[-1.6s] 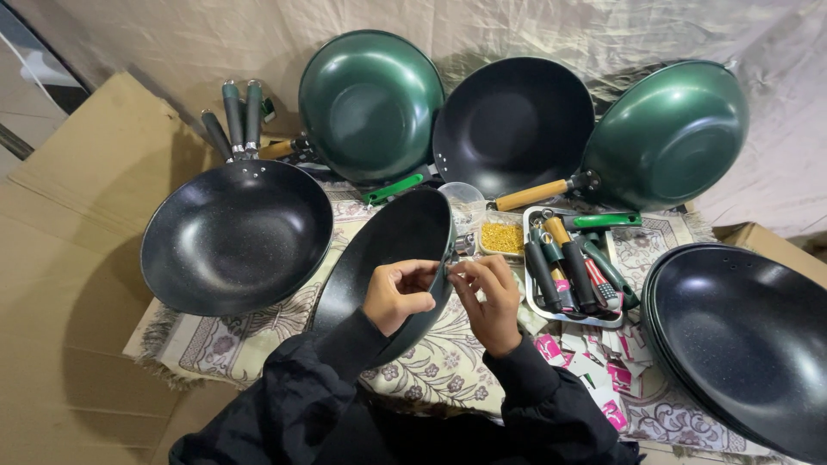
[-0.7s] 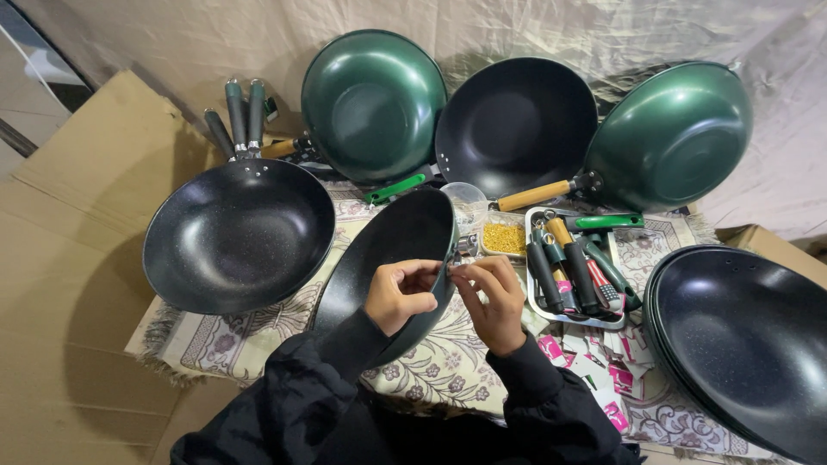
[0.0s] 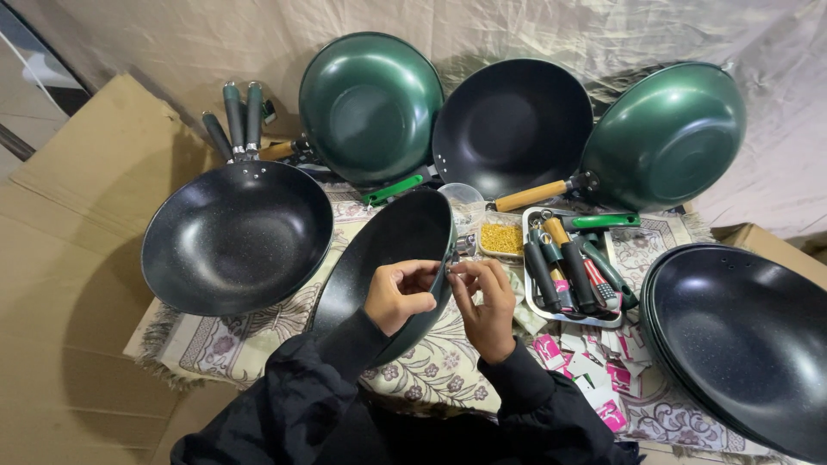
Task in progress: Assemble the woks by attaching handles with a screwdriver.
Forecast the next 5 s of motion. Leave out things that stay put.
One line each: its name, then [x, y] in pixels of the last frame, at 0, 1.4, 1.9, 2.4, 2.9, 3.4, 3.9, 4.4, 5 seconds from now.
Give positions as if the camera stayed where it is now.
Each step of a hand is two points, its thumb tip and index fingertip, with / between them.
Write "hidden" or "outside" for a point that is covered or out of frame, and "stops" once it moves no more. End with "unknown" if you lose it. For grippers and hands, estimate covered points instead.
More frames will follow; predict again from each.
black wok with green outside and metal handle bracket: [382, 274] [408, 293] [408, 301] [409, 303] [421, 316] [426, 322] [428, 315] [431, 307] [428, 306]
left hand: [439, 305]/[446, 271] [486, 325]/[484, 291] [400, 263]/[392, 220] [394, 268]/[379, 217] [384, 259]/[371, 233] [383, 256]/[366, 247] [384, 251]/[369, 243] [391, 257]/[377, 230] [390, 258]/[376, 227]
right hand: [453, 272]/[455, 267] [491, 297]/[501, 290] [486, 283]/[488, 279] [481, 318]/[502, 276] [491, 283]/[489, 242] [484, 263]/[466, 229] [476, 255]/[489, 236] [471, 248]/[490, 243] [470, 246]/[489, 241]

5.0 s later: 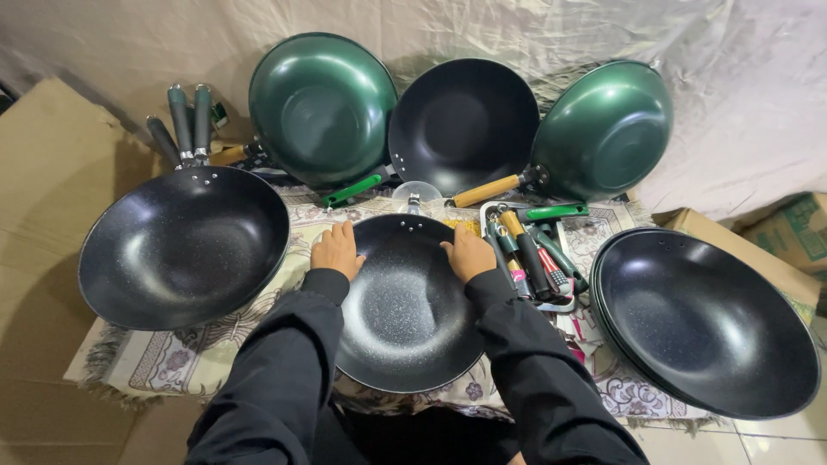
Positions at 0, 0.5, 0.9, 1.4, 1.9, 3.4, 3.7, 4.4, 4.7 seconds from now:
black wok with green outside and metal handle bracket: [403, 304] [409, 326] stops
red and white screwdriver: [549, 265] [555, 262] [559, 259] [562, 262] [543, 245] [399, 292] stops
left hand: [362, 259]/[347, 229] [448, 260]/[445, 237] [563, 269]/[549, 266] [568, 273]/[552, 267] [474, 289]/[476, 290] [418, 296]/[416, 291] [418, 294]/[416, 290] [402, 298]/[404, 282] [404, 301]/[402, 282]
right hand: [441, 243]/[459, 238] [535, 256]/[540, 248] [554, 274]/[563, 262] [552, 270]/[571, 253] [536, 254]/[551, 229] [392, 307]/[400, 293] [393, 306]/[402, 292] [396, 299]/[399, 289] [399, 297]/[400, 289]

